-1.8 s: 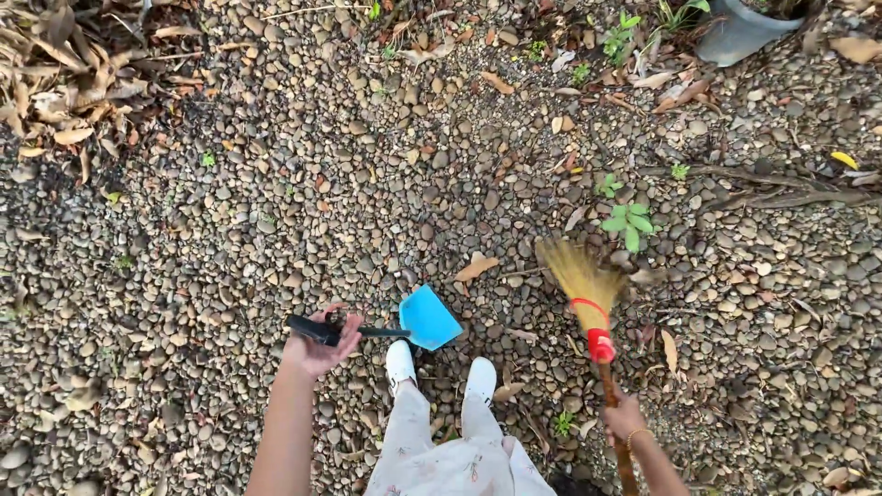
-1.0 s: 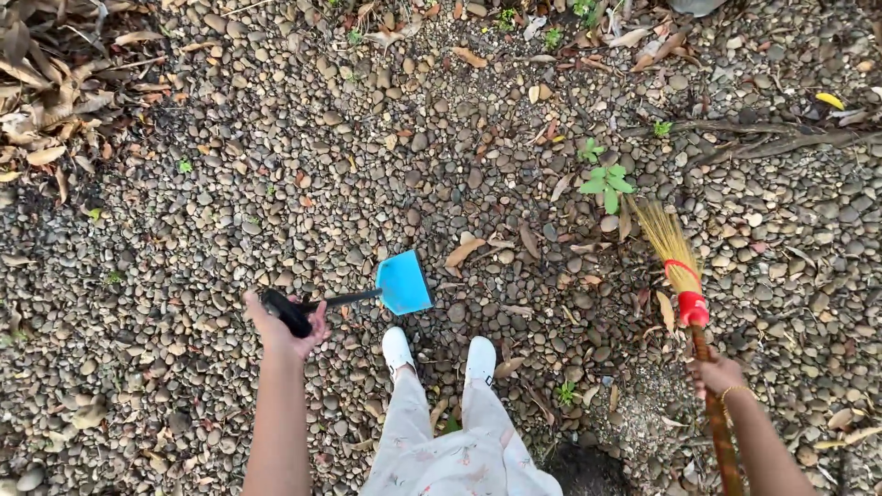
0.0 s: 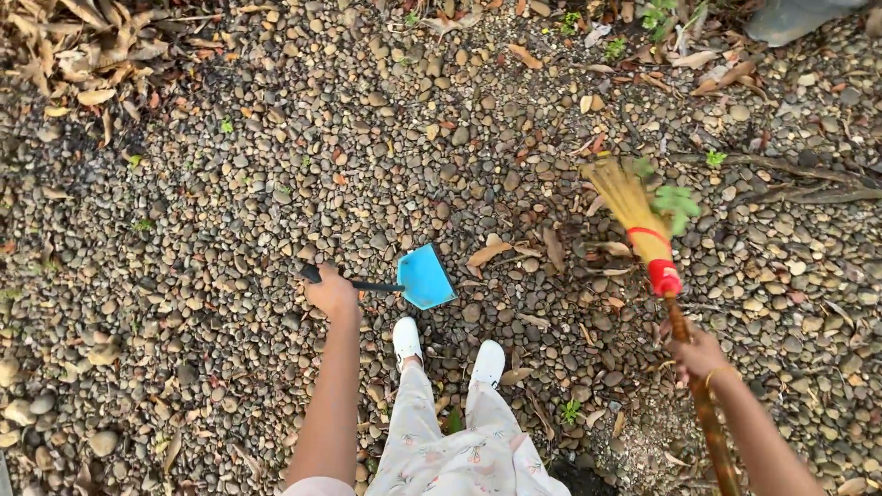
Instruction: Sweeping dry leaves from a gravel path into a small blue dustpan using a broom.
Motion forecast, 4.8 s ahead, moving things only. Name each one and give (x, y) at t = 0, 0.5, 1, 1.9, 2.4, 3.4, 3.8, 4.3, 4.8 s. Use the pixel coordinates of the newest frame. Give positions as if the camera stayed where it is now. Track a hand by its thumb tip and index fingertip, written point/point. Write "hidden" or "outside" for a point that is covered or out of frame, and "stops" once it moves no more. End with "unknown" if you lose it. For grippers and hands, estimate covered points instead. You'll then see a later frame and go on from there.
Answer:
straw broom with red collar: (663, 277) (585, 283) (627, 253) (582, 261) (537, 273) (522, 281) (535, 313) (660, 331) (553, 320)
orange-brown dry leaf: (489, 252) (489, 252) (489, 252) (489, 252) (489, 252) (489, 252) (489, 252) (489, 252) (466, 245)
long dull brown dry leaf: (554, 248) (554, 248) (554, 248) (554, 248) (554, 248) (554, 248) (554, 248) (554, 248) (472, 275)
left hand: (322, 262)/(326, 269) (325, 267)/(324, 274) (337, 262)/(336, 269) (350, 256)/(347, 259) (352, 258)/(347, 263) (342, 257)/(339, 263) (351, 268)/(343, 272) stops
right hand: (667, 348)/(671, 324) (612, 349)/(606, 322) (641, 327)/(642, 295) (599, 333)/(595, 304) (556, 336)/(552, 310) (531, 343)/(532, 325) (548, 393)/(554, 357) (655, 394)/(659, 374) (570, 403)/(581, 369)

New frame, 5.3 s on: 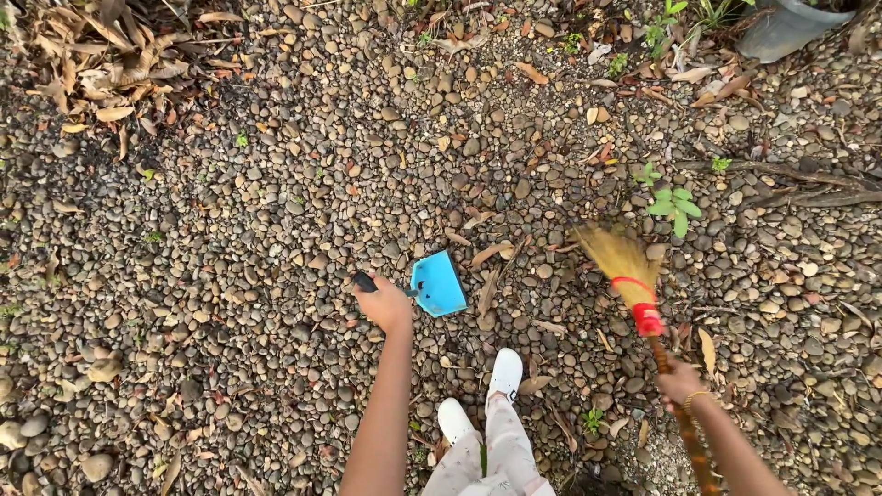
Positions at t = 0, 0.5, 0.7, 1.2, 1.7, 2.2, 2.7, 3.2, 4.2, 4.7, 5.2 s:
straw broom with red collar: (646, 318) (624, 340) (720, 391) (753, 460) (730, 441) (678, 438) (754, 442) (717, 411) (640, 293) (598, 317) (548, 225)
blue dustpan with black handle: (434, 285) (442, 284) (449, 287) (472, 289) (484, 297) (483, 297) (472, 292) (463, 291) (440, 287) (434, 284) (427, 280)
yellow-tan dry leaf: (707, 349) (707, 349) (689, 341) (651, 325) (621, 312) (537, 308) stops
left hand: (374, 273)/(372, 280) (393, 263)/(386, 269) (403, 257)/(392, 263) (430, 243)/(423, 248) (442, 240)/(426, 243) (441, 240)/(426, 242) (423, 235)/(406, 239) (371, 248)/(357, 254) (370, 264)/(367, 270) (377, 263)/(373, 270) (390, 260)/(380, 265)
right hand: (656, 384)/(657, 360) (644, 431)/(653, 396) (717, 472)/(725, 446) outside outside outside/(680, 486) outside (704, 486)/(707, 461) (648, 354)/(646, 339) (629, 405)/(628, 361) (577, 278)/(574, 259)

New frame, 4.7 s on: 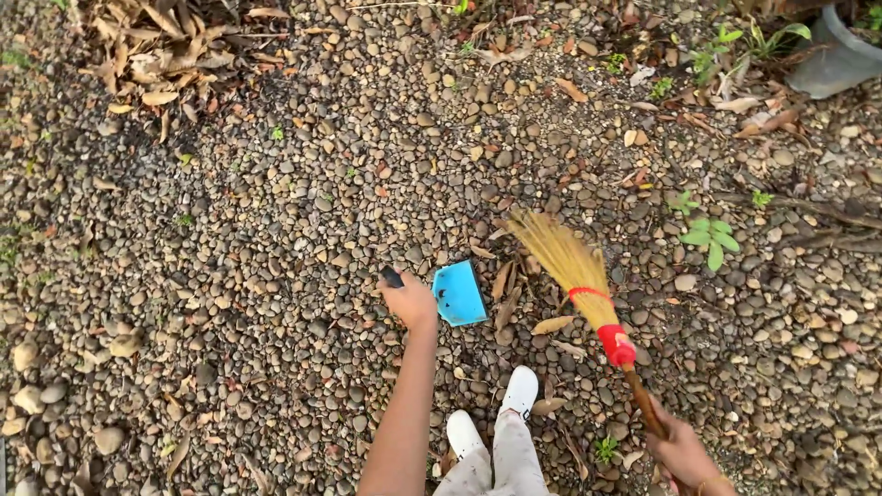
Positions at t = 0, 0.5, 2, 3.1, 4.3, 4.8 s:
straw broom with red collar: (616, 343) (571, 245) (624, 279) (588, 326) (618, 363) (674, 350)
blue dustpan with black handle: (455, 295) (449, 291) (450, 274) (438, 288) (376, 303) (430, 291)
left hand: (401, 269)/(396, 275) (414, 268)/(403, 271) (401, 259)/(398, 260) (366, 306)/(367, 308) (310, 338)/(303, 338) (397, 283)/(393, 281)
right hand: (641, 436)/(643, 391) (596, 301)/(594, 282) (656, 340)/(649, 309) (636, 399)/(628, 361) (674, 452)/(661, 408) (688, 431)/(694, 399)

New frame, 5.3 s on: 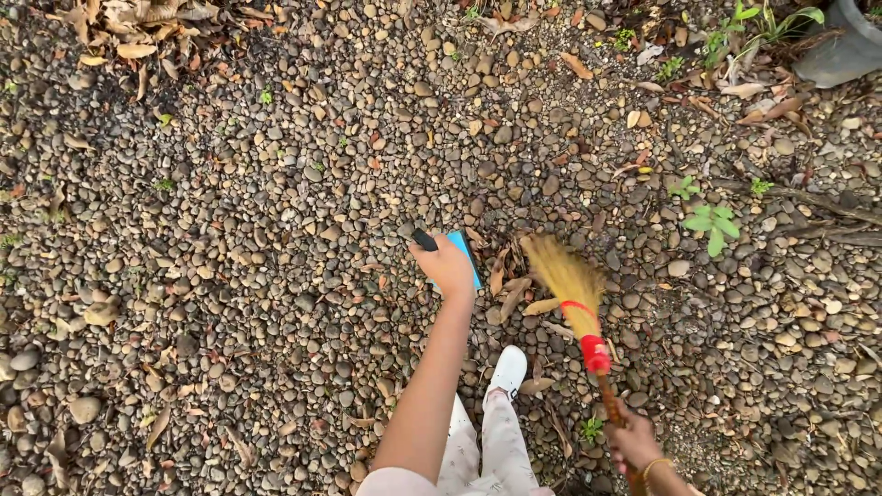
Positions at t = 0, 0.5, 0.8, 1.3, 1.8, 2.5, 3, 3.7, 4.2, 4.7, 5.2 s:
straw broom with red collar: (594, 353) (582, 357) (619, 311) (542, 347) (611, 321) (578, 328) (665, 346) (590, 352) (588, 382) (585, 414) (646, 355)
blue dustpan with black handle: (459, 258) (445, 270) (445, 280) (445, 269) (448, 268) (460, 255) (463, 273) (468, 263) (465, 278) (465, 275) (481, 263)
left hand: (436, 234)/(431, 235) (442, 229)/(433, 231) (444, 230)/(432, 232) (437, 231)/(427, 232) (436, 231)/(426, 233) (430, 234)/(422, 236) (421, 238)/(415, 240) (447, 234)/(437, 238) (480, 238)/(470, 240) (479, 240)/(472, 241) (457, 234)/(451, 237)
right hand: (607, 434)/(616, 399) (606, 450)/(608, 411) (626, 395)/(638, 358) (568, 433)/(571, 393) (637, 413)/(639, 377) (622, 407)/(611, 370) (676, 438)/(686, 406) (605, 433)/(613, 397) unknown

